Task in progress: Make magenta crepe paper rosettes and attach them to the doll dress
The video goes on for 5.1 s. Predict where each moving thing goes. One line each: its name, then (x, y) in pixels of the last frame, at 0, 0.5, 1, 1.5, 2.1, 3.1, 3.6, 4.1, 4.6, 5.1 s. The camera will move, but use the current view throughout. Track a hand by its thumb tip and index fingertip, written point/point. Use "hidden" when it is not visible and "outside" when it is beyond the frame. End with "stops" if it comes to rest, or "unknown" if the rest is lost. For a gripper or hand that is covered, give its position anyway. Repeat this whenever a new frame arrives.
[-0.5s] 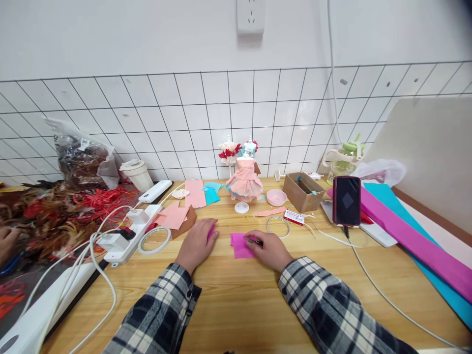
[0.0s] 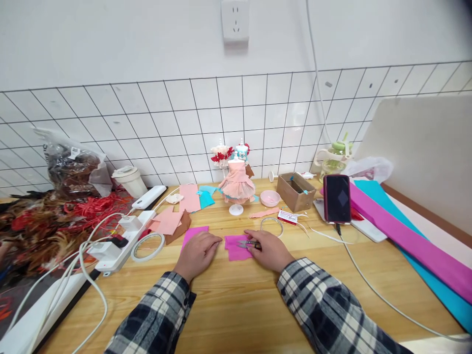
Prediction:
black thread snips: (249, 245) (267, 240) stops
small white tape strip: hidden (300, 223) (300, 224) hidden hidden (301, 219) (304, 221) (271, 224) (237, 228) (232, 229)
left hand: (217, 243)/(222, 242) (264, 254)/(272, 251) (298, 221)/(300, 220) (299, 229)/(305, 223) (300, 231)/(301, 231) (290, 228)/(291, 220) (292, 225)/(298, 215) (227, 236)/(233, 238) (237, 236)/(240, 235) (231, 235)/(237, 234)
right hand: (253, 245)/(246, 232) (308, 223)/(307, 225) (302, 224)/(303, 232) (303, 225)/(303, 230) (302, 232)/(304, 236) (305, 221)/(318, 197) (312, 222)/(308, 203) (250, 236)/(241, 229) (247, 228)/(237, 225) (245, 234)/(238, 227)

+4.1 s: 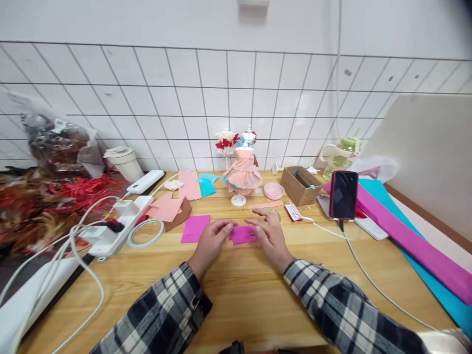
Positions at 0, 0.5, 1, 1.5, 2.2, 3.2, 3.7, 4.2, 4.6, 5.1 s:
small white tape strip: (277, 217) (242, 218) (237, 219) (240, 221) (239, 220) (239, 227) (240, 227) (240, 227) (240, 225) (239, 223)
left hand: (233, 226)/(237, 228) (242, 227)/(245, 226) (236, 225)/(241, 224) (237, 227)/(243, 226) (240, 230)/(240, 230) (241, 233)/(243, 232) (241, 235)/(242, 238) (240, 232)/(242, 233) stops
right hand: (257, 228)/(247, 220) (253, 219)/(242, 215) (250, 225)/(244, 217) (249, 231)/(239, 227) (242, 230)/(239, 228) (244, 232)/(240, 229) (243, 234)/(242, 234) (244, 229)/(243, 231) (244, 229)/(241, 231) (247, 232)/(242, 217)

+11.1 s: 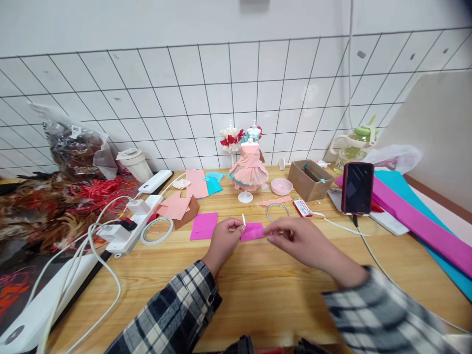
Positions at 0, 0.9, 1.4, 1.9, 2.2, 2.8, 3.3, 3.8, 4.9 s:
small white tape strip: (243, 219) (249, 225) (251, 226) (252, 226) (250, 230) (260, 223) (303, 180) (317, 180) hidden
left hand: (246, 228)/(245, 230) (250, 234)/(251, 236) (253, 235)/(253, 236) (255, 237)/(256, 235) (254, 235)/(255, 238) (246, 232)/(246, 235) (247, 229)/(246, 231) (253, 235)/(248, 240) (249, 236)/(246, 240)
right hand: (267, 234)/(264, 232) (254, 232)/(251, 232) (253, 233)/(250, 234) (254, 232)/(251, 233) (257, 230)/(255, 232) (263, 220)/(265, 225) (312, 183)/(309, 182) (320, 182)/(320, 174) (259, 233)/(256, 232)

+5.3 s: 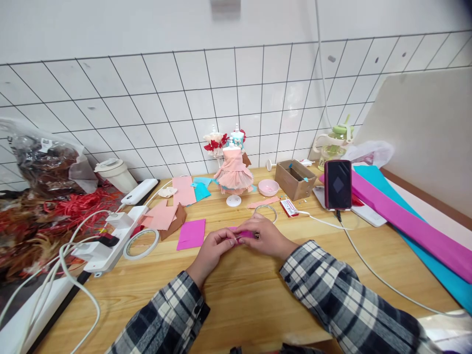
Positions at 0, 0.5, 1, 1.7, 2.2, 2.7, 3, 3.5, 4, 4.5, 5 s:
magenta crepe paper strip: (242, 236) (242, 236) (242, 236) (242, 236) (231, 232) (224, 237) (223, 244) (228, 240) (229, 231) (231, 227) (231, 226)
black thread snips: (268, 232) (268, 232) (268, 232) (269, 231) (268, 221) (266, 225) stops
left hand: (237, 241)/(235, 245) (236, 239)/(237, 241) (270, 251)/(269, 246) (267, 255)/(265, 251) (232, 232)/(230, 232) (226, 226)/(226, 224) (224, 223)/(222, 223) (217, 218)/(212, 211) (234, 243)/(235, 233) (239, 252)/(237, 252) (236, 248)/(236, 251)
right hand: (240, 240)/(234, 233) (264, 220)/(263, 222) (272, 227)/(269, 229) (273, 235)/(267, 218) (279, 228)/(278, 218) (231, 222)/(232, 208) (237, 250)/(233, 219) (241, 248)/(237, 221) (245, 240)/(242, 238) (243, 248)/(241, 248) (241, 246)/(244, 247)

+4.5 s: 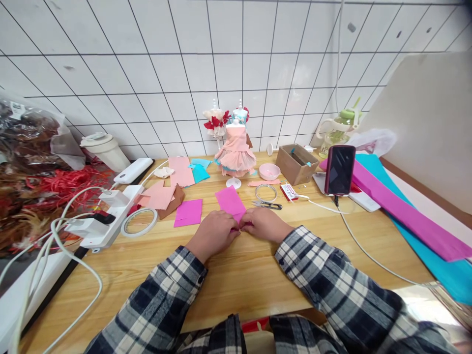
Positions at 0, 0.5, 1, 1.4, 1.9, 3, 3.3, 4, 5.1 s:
magenta crepe paper strip: (232, 206) (232, 206) (234, 206) (234, 205) (234, 206) (236, 208) (237, 208) (240, 211) (239, 217)
left hand: (238, 232)/(236, 232) (236, 228)/(235, 231) (234, 225)/(234, 230) (235, 225)/(234, 228) stops

